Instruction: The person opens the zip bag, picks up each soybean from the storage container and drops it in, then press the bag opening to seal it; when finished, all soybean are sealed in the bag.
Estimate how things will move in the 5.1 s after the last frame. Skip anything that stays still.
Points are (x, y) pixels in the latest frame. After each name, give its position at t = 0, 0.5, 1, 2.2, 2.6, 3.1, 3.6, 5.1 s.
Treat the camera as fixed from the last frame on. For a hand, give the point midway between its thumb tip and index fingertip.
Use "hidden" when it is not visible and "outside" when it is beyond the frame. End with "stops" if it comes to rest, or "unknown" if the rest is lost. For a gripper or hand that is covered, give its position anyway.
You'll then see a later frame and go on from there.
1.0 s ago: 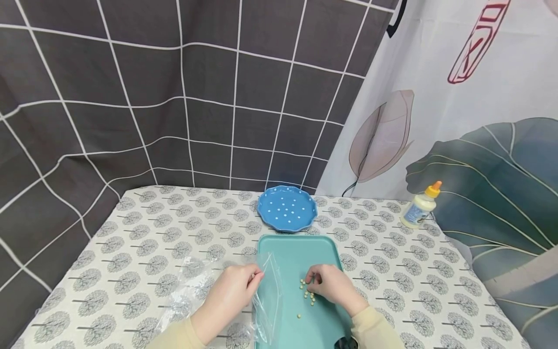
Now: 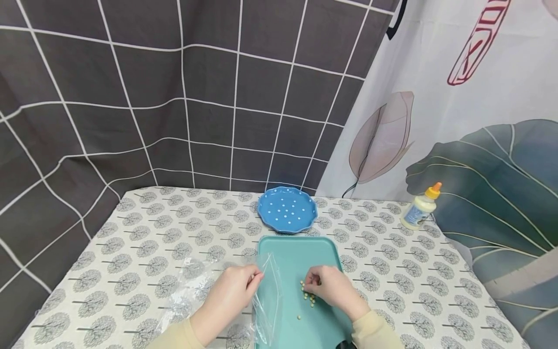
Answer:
small yellow soybean: (304, 287) (288, 291) (280, 289) hidden hidden hidden hidden hidden
small yellow soybean: hidden hidden hidden (303, 285) (302, 289) (301, 287) (299, 286) (287, 284)
right hand: (309, 290) (291, 295) (283, 295) (306, 287) (306, 291) (305, 291) (304, 289) (291, 289)

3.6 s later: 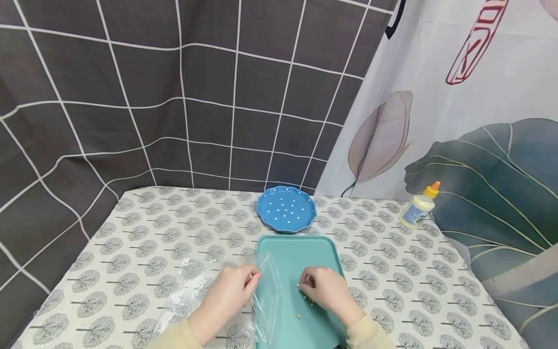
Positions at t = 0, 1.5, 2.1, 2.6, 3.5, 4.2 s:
small yellow soybean: (299, 285) (286, 284) hidden hidden hidden hidden
small yellow soybean: (300, 282) (300, 282) (300, 282) (297, 286) (292, 285) (280, 283)
right hand: (304, 288) (290, 288) (300, 287) (301, 289) (296, 288) (283, 288)

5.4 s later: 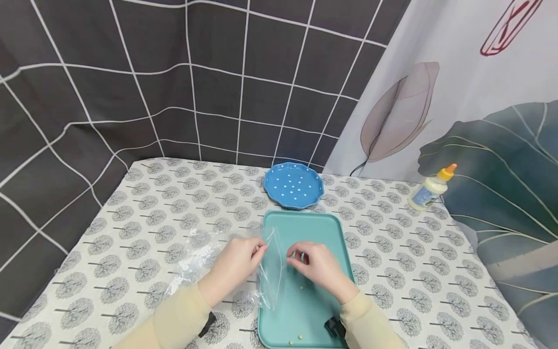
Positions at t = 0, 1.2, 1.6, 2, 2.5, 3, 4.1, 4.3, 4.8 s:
small yellow soybean: hidden (307, 254) (306, 256) (306, 255) (303, 252) (297, 250) (283, 259) (285, 258) hidden
right hand: (291, 262) (310, 256) (309, 259) (310, 258) (307, 254) (299, 255) (286, 262) (289, 261) (304, 260)

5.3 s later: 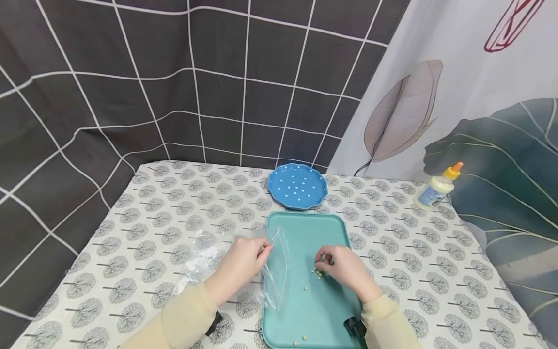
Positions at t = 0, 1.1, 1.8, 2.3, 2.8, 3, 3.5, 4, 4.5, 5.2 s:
small yellow soybean: (316, 265) (318, 268) (315, 261) (301, 258) (288, 263) (282, 281) hidden hidden hidden hidden
right hand: (319, 266) (322, 272) (319, 265) (305, 262) (292, 265) (292, 266) (302, 266) (316, 268) (319, 273) (319, 273)

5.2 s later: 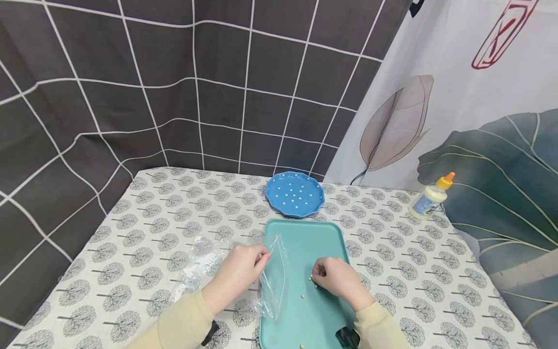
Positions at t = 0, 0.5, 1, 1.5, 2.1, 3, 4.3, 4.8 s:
small yellow soybean: (313, 277) (311, 273) (302, 270) (288, 270) (285, 270) hidden hidden hidden
right hand: (317, 279) (315, 275) (305, 273) (292, 273) (289, 273) (317, 275) (322, 282) (318, 276)

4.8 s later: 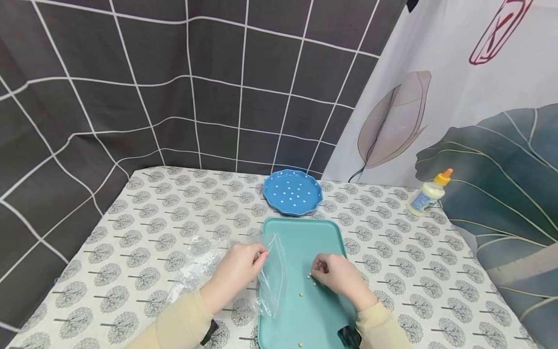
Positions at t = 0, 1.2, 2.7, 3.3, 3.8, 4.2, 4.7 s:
small yellow soybean: (313, 271) (284, 270) hidden hidden hidden hidden hidden
small yellow soybean: (315, 284) hidden (311, 284) (314, 286) (313, 283) (307, 272) (291, 267)
right hand: (316, 274) (288, 274) (315, 282) (318, 287) (318, 285) (311, 275) (296, 271)

